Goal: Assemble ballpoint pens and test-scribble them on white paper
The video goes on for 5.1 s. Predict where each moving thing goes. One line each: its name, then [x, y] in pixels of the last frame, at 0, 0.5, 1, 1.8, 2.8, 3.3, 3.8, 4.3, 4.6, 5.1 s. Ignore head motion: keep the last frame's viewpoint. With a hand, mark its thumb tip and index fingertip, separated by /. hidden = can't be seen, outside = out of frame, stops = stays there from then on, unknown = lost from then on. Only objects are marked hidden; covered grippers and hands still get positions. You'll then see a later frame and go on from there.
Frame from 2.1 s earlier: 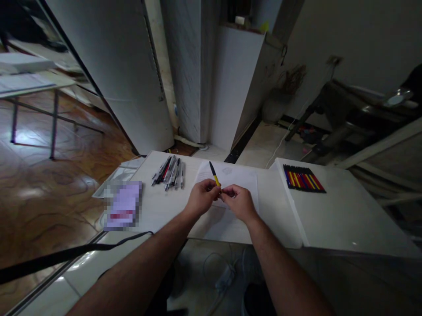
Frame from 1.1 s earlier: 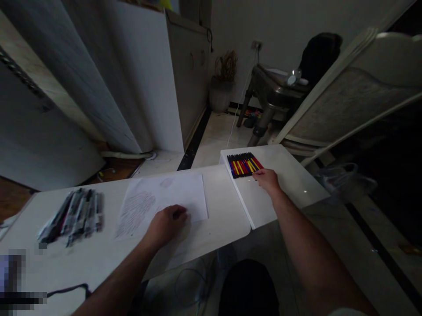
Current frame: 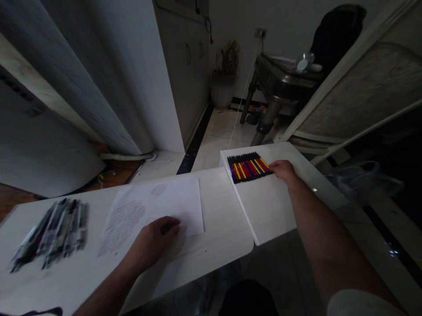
red pen barrel: [38, 238] [38, 238] [38, 238] [38, 238] [38, 238] [47, 239] [76, 222] [76, 225] [109, 218] [141, 231]
black pen grip tip: [43, 222] [43, 222] [43, 222] [43, 222] [43, 222] [47, 220] [73, 201] [73, 207] [113, 194] [159, 206]
left hand: [179, 226]/[179, 225] [179, 227]/[179, 225] [178, 230]/[180, 226] [73, 247]/[84, 237] [38, 252]/[44, 250] [44, 251]/[43, 253] [78, 231]/[83, 233] [76, 238]/[81, 241] [108, 235]/[109, 238] [135, 245]/[134, 245]
right hand: [269, 167]/[269, 168] [268, 168]/[269, 167] [274, 167]/[273, 167] [165, 224]/[168, 218] [166, 217]/[169, 215] [165, 218]/[168, 215] [164, 219]/[167, 216] [163, 219]/[166, 217] [158, 220]/[163, 216] [157, 205]/[165, 204]

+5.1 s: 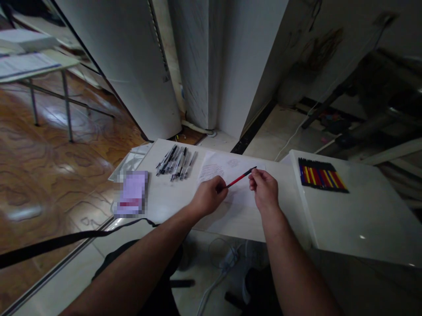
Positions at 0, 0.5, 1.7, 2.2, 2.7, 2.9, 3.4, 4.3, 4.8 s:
right hand: [252, 169]/[251, 172] [253, 169]/[254, 174] [254, 171]/[251, 169] [252, 171]/[254, 173] [254, 173]/[253, 168] [253, 171]/[253, 170] [250, 174]/[254, 170] [245, 176]/[246, 169] [241, 176]/[243, 172]

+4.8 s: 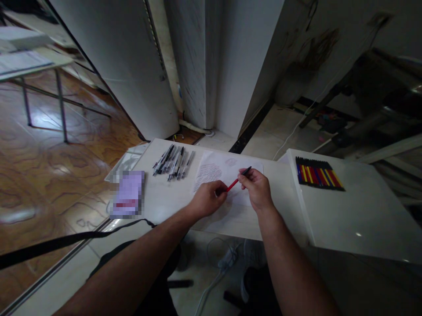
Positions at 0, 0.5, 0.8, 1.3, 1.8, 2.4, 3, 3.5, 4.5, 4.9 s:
red pen barrel: [232, 184] [231, 185] [232, 185] [231, 185] [226, 179] [211, 176] stops
black pen grip tip: [246, 172] [253, 167] [254, 167] [256, 167] [273, 164] [245, 169] [239, 171] [251, 167] [222, 175] [211, 178]
thin pen ink refill: hidden [241, 177] [241, 177] [244, 175] [255, 173] [233, 183] [230, 183] [228, 180] [216, 171] [226, 182]
left hand: [225, 194]/[228, 193] [224, 193]/[228, 192] [224, 194]/[227, 193] [223, 192]/[227, 191] [220, 186]/[222, 184] [210, 183]/[208, 181] [224, 190]/[226, 189] [221, 188]/[223, 187] [212, 181]/[212, 182] [221, 189]/[221, 188]
right hand: [239, 176]/[240, 171] [246, 172]/[247, 166] [247, 171]/[247, 168] [248, 170]/[249, 167] [265, 167]/[266, 164] [239, 173]/[241, 171] [233, 174]/[234, 172] [247, 168]/[245, 166] [226, 182]/[226, 179] [229, 176]/[230, 173]

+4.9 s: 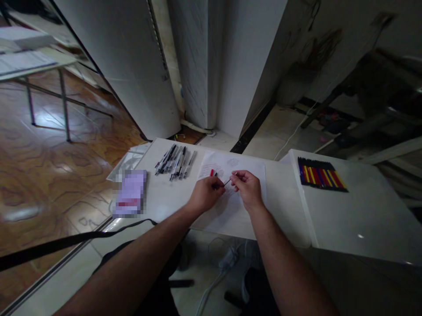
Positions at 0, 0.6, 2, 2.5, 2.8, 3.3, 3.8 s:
left hand: [223, 189]/[223, 188] [220, 185]/[221, 185] [224, 189]/[225, 190] [209, 177]/[210, 179] [200, 178]/[204, 178] [200, 185]/[203, 181] [200, 185]/[203, 181]
right hand: [231, 176]/[233, 173] [239, 171]/[240, 171] [224, 182]/[225, 184] [227, 179]/[228, 178] [241, 178]/[242, 174] [243, 185]/[245, 178] [242, 186]/[243, 178]

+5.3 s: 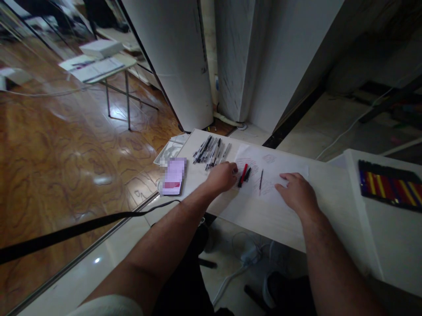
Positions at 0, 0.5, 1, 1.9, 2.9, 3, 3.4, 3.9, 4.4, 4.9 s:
left hand: [234, 177]/[236, 173] [234, 177]/[236, 173] [233, 177]/[236, 172] [233, 177]/[236, 173] [245, 173]/[241, 170] [245, 174]/[241, 171] [246, 173]/[242, 171] [245, 171]/[240, 171] [243, 172]/[238, 171] [241, 173]/[239, 171]
right hand: [277, 183]/[280, 176] [277, 183]/[280, 176] [277, 183]/[279, 175] [277, 183]/[280, 175] [271, 179]/[270, 174] [266, 181]/[264, 176] [261, 182]/[258, 178] [262, 183]/[260, 180] [268, 182]/[266, 177] [270, 181]/[266, 176]

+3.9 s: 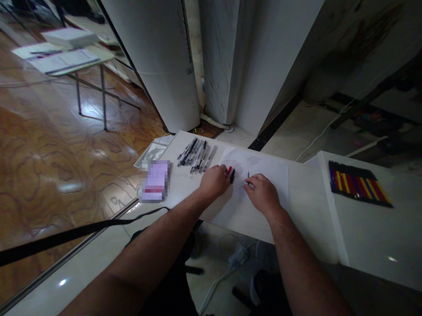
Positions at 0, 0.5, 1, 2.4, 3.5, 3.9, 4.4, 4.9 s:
red pen barrel: [229, 171] [228, 171] [228, 172] [241, 175] stops
thin pen ink refill: [249, 179] [251, 179] [250, 180] [266, 168] [255, 173] stops
left hand: [230, 173]/[225, 174] [228, 175]/[224, 173] [227, 176]/[225, 173] [236, 179]/[236, 177] stops
right hand: [246, 185]/[245, 182] [252, 183]/[250, 178] [254, 183]/[251, 178] [264, 168]/[266, 168] [254, 171]/[255, 173] stops

